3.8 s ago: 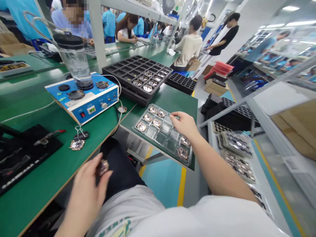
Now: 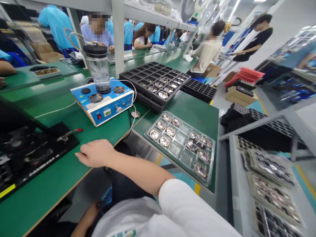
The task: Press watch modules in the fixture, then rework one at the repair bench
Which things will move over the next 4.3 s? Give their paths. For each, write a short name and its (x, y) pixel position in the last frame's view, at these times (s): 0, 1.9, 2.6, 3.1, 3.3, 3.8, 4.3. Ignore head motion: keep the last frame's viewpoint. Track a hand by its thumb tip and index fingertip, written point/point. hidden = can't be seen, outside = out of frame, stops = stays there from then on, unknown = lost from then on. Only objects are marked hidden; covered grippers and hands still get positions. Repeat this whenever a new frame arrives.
black press fixture with red handles: (27, 150) (30, 158) (30, 163) (20, 169) (21, 172) (14, 169) (27, 153)
thin white cable: (57, 111) (57, 111) (66, 103) (24, 121) (13, 123) (58, 140) (63, 131)
right hand: (75, 154)/(86, 155) (83, 137)/(78, 139) (47, 125)/(48, 118) (29, 131)/(32, 124) (23, 122)/(26, 123) (74, 137)/(79, 139) (82, 134)/(78, 130)

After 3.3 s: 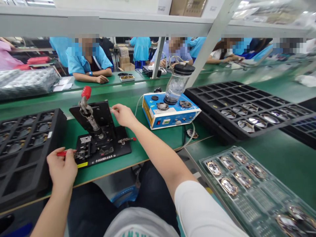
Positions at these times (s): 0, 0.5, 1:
black press fixture with red handles: (100, 140) (99, 136) (107, 130)
thin white cable: (112, 109) (126, 130) (130, 125)
left hand: (73, 149)/(65, 147) (92, 157)/(62, 143) (102, 149)/(80, 133)
right hand: (113, 110)/(113, 111) (133, 133)/(135, 135) (138, 133)/(135, 128)

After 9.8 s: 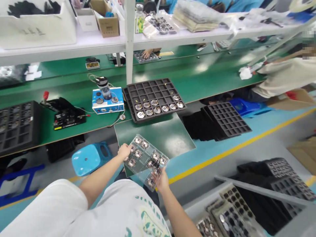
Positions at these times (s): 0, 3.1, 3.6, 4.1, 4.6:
round copper-rimmed watch module: (132, 163) outside outside outside outside
clear plastic tray of watch modules: (145, 161) outside outside outside outside
watch module with black binder clip: (152, 164) outside outside outside outside
left hand: (131, 147)/(128, 146) outside outside outside outside

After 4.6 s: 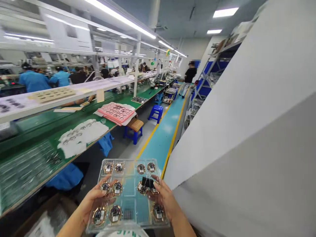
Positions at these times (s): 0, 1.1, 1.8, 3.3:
round copper-rimmed watch module: (115, 213) (168, 106) (185, 96) (195, 86)
clear plastic tray of watch modules: (129, 194) (173, 105) (188, 95) (198, 85)
watch module with black binder clip: (145, 186) (178, 105) (192, 95) (200, 84)
left hand: (108, 192)/(109, 175) (166, 102)/(164, 104) unknown
right hand: (154, 182)/(151, 177) (182, 102)/(181, 105) (195, 93)/(194, 96) (201, 83)/(202, 86)

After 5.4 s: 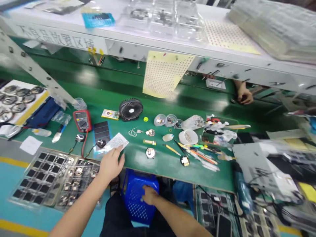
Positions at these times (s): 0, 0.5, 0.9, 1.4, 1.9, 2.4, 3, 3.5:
dark blue plastic stool: (141, 197) (143, 192) (145, 188) (147, 183) (147, 183) (147, 183) (147, 183) hidden
black watch module with yellow-edged battery: (185, 161) (185, 161) (185, 161) (185, 161) (184, 163) (163, 150) (163, 148) (161, 146)
round silver watch part: (150, 153) (150, 153) (150, 153) (148, 155) (148, 154) (139, 152) stops
left hand: (121, 153)/(122, 146) (139, 130)/(137, 120) (146, 156)/(144, 147) (149, 161)/(148, 148) (148, 160)/(147, 147) (140, 158)/(137, 144) (140, 160)/(142, 152) (140, 157)/(141, 149)

